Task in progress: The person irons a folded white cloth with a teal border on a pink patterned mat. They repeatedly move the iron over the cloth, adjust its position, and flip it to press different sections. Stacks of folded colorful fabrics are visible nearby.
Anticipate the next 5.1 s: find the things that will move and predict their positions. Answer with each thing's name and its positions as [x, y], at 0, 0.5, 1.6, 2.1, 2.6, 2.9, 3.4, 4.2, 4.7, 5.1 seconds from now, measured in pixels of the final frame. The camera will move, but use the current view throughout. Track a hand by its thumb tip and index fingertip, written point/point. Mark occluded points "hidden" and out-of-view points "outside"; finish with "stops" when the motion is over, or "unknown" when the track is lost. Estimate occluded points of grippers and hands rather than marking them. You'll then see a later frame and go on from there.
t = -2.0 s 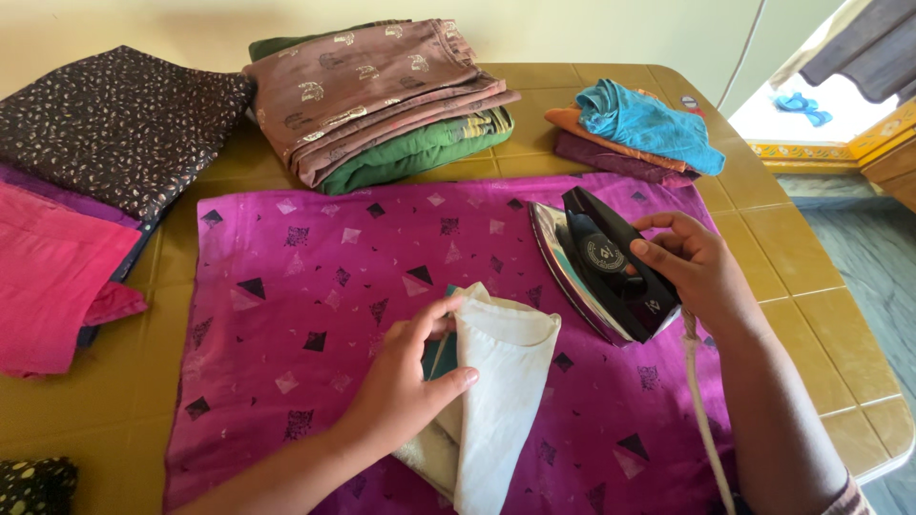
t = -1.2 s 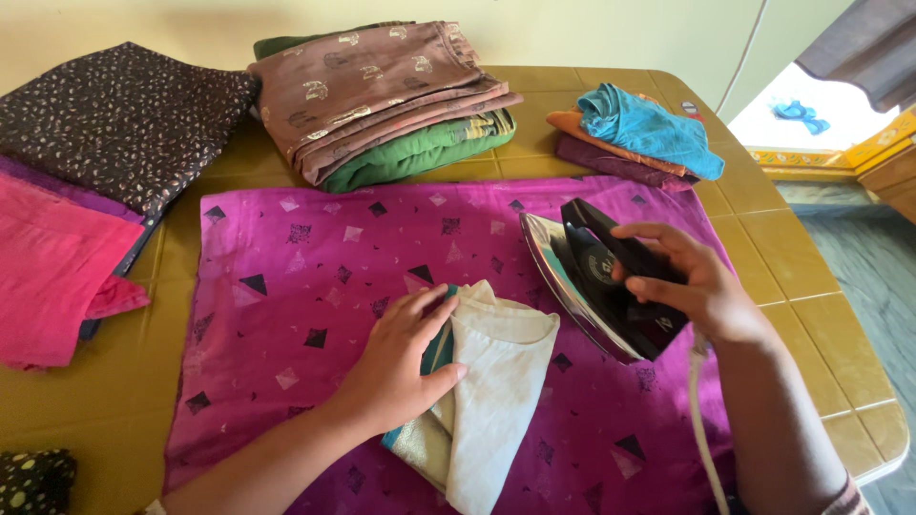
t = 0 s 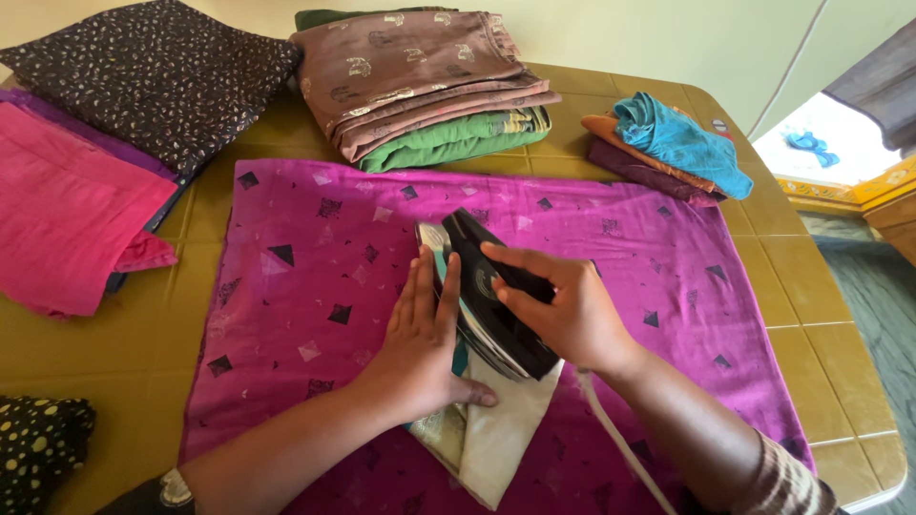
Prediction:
black electric iron: [490, 298] [476, 284] [542, 310] [541, 297] [543, 298] [536, 304] [533, 317] [516, 360] [506, 376] [500, 374]
white cloth with teal border: [484, 408] [480, 404] [494, 387] [500, 390] [500, 391] [498, 391] [493, 396] [456, 419] stops
left hand: [492, 405]/[451, 251] [495, 405]/[439, 257] [492, 407]/[448, 285] [489, 409]/[453, 285] [472, 348]/[449, 272] [472, 348]/[443, 266] [463, 320]/[431, 251] [446, 291]/[432, 302] [443, 286]/[421, 311] [441, 281]/[432, 300]
right hand: [499, 291]/[490, 250] [489, 279]/[479, 235] [560, 307]/[558, 256] [558, 289]/[563, 240] [557, 289]/[564, 226] [556, 305]/[549, 241] [548, 324]/[532, 266] [531, 367]/[521, 309] [516, 385]/[506, 320] [512, 376]/[496, 311]

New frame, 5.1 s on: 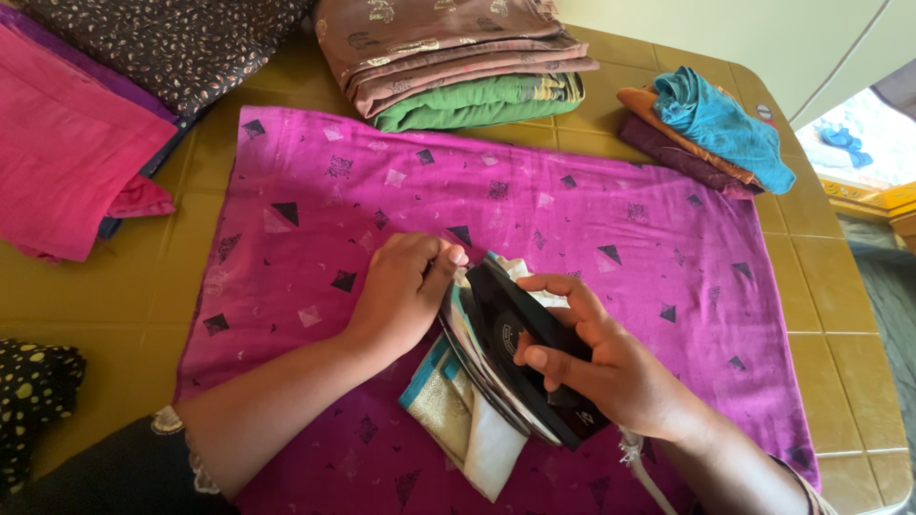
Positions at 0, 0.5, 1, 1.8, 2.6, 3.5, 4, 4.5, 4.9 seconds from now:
black electric iron: [515, 353] [502, 364] [498, 417] [479, 426] [491, 362] [522, 356] [498, 340] [546, 363] [562, 374]
left hand: [462, 249]/[449, 268] [453, 243]/[449, 265] [456, 251]/[455, 271] [420, 221]/[438, 236] [428, 227]/[441, 228] [445, 239]/[457, 254] [446, 237]/[456, 248] [447, 237]/[457, 246] [453, 243]/[460, 249]
right hand: [528, 357]/[517, 287] [531, 361]/[497, 296] [527, 441]/[471, 327] [494, 456]/[463, 346] [514, 354]/[498, 300] [551, 353]/[532, 300] [526, 343]/[521, 298] [581, 368]/[576, 321] [595, 375]/[598, 331]

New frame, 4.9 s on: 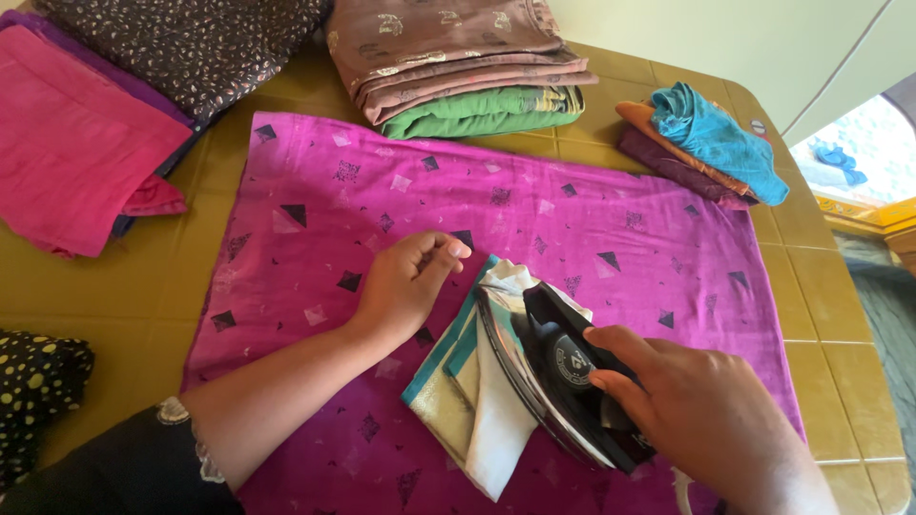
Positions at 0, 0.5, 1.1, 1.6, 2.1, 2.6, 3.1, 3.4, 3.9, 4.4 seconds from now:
black electric iron: [564, 375] [526, 348] [568, 345] [566, 293] [582, 274] [564, 280] [552, 291] [549, 300] [545, 319] [520, 351]
white cloth with teal border: [479, 379] [479, 379] [479, 379] [489, 378] [505, 369] [500, 372] [503, 371] [495, 388] stops
left hand: [459, 246]/[465, 252] [463, 250]/[456, 220] [458, 264]/[465, 236] [484, 289]/[475, 248] [497, 343]/[499, 253] [485, 321]/[484, 247] [485, 318]/[444, 211] [477, 273]/[439, 201] [460, 249]/[460, 247] [457, 243]/[457, 262]
right hand: [597, 375]/[599, 333] [556, 345]/[556, 304] [589, 337]/[616, 313] [587, 269]/[606, 246] [599, 248]/[618, 229] [589, 263]/[602, 236] [580, 288]/[590, 251] [574, 304]/[583, 258] [568, 318]/[570, 278] [545, 348]/[551, 312]

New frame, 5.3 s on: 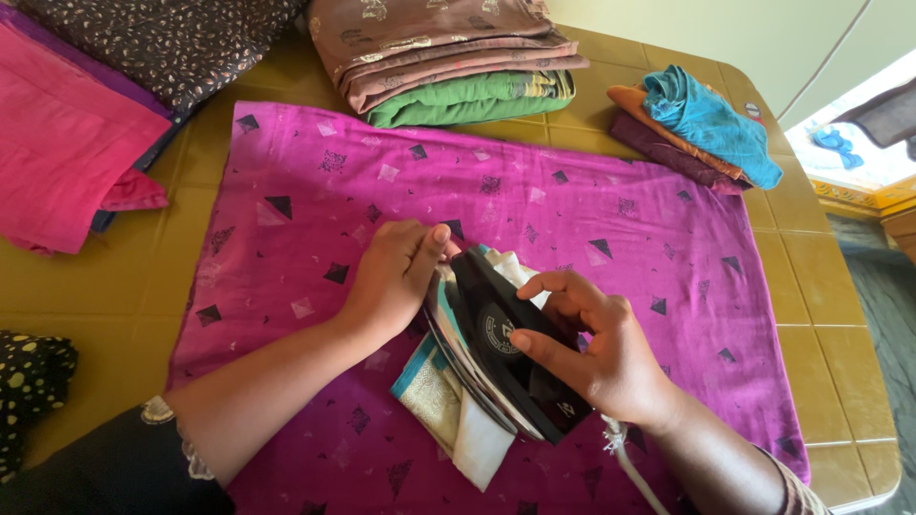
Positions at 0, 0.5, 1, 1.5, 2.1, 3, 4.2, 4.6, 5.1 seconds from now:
black electric iron: [501, 346] [505, 391] [476, 393] [508, 355] [588, 276] [644, 242] [658, 242] [650, 241] [648, 240]
white cloth with teal border: [455, 403] [455, 403] [455, 403] [455, 403] [484, 361] [505, 354] [578, 274] [505, 365] [505, 367]
left hand: [446, 231]/[448, 257] [447, 230]/[454, 255] [434, 222]/[449, 234] [450, 244]/[450, 228] [483, 298]/[450, 286] [500, 339]/[466, 275] [486, 320]/[509, 253] [499, 465]/[563, 466] [497, 476]/[527, 461]
right hand: [518, 340]/[525, 296] [508, 404]/[477, 350] [490, 402]/[451, 335] [517, 369]/[509, 272] [591, 264]/[613, 200] [653, 213]/[661, 174] [663, 213]/[669, 176] [661, 212]/[671, 173] [662, 222]/[684, 158]

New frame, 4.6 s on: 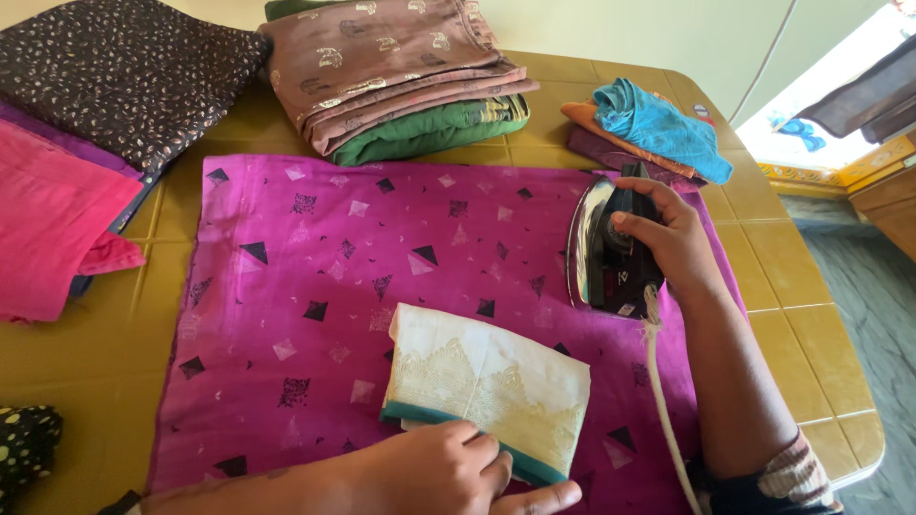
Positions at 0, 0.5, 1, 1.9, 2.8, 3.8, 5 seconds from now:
black electric iron: [613, 249] [610, 248] [538, 390] [474, 392] [473, 371] [465, 445] [492, 372]
white cloth with teal border: [487, 389] [489, 390] [454, 391] [436, 393] [465, 410] stops
left hand: [491, 492]/[554, 484] [492, 503]/[521, 484] [487, 507]/[498, 483] [478, 507]/[484, 486] [407, 273]/[420, 273] [424, 306]/[429, 301] [420, 273]/[432, 264]
right hand: [618, 220]/[623, 182] [619, 230]/[632, 167] [568, 394]/[515, 326] [492, 385]/[495, 337] [484, 348]/[496, 324] [480, 442]/[488, 413] [481, 366]/[517, 349]

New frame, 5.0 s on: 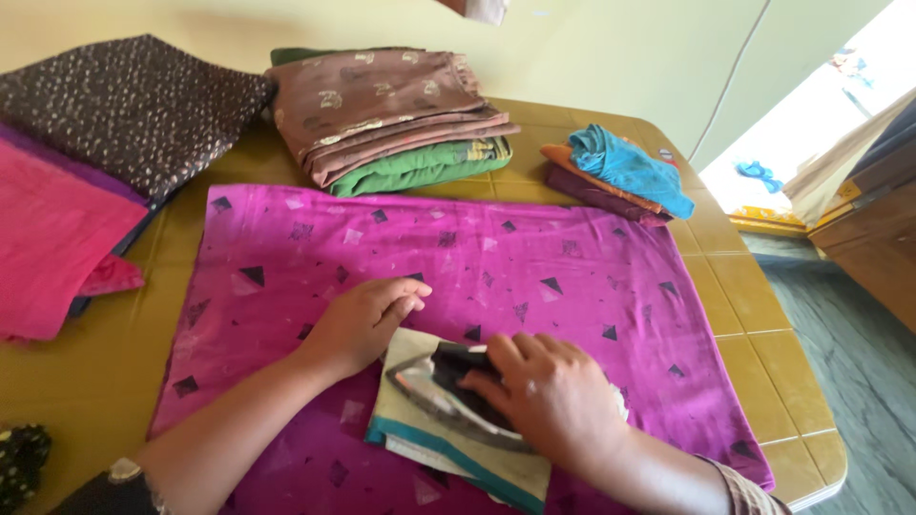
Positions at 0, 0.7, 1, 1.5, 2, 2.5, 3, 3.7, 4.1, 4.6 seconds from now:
black electric iron: [479, 389] [479, 368] [476, 364] [471, 366] [473, 396] [466, 385] [461, 382] [460, 440] [466, 393] [474, 365]
left hand: [411, 298]/[422, 290] [406, 295]/[418, 286] [402, 289]/[415, 281] [404, 301]/[407, 289] [408, 302]/[408, 292] [404, 304]/[413, 283] [403, 308]/[401, 259] stops
right hand: [469, 383]/[503, 367] [463, 342]/[498, 331] [461, 340]/[496, 328] [463, 345]/[497, 332] [459, 379]/[493, 365] [463, 363]/[490, 350] [469, 337]/[492, 346] [463, 393]/[489, 403] [479, 352]/[500, 353] [492, 330]/[500, 324]

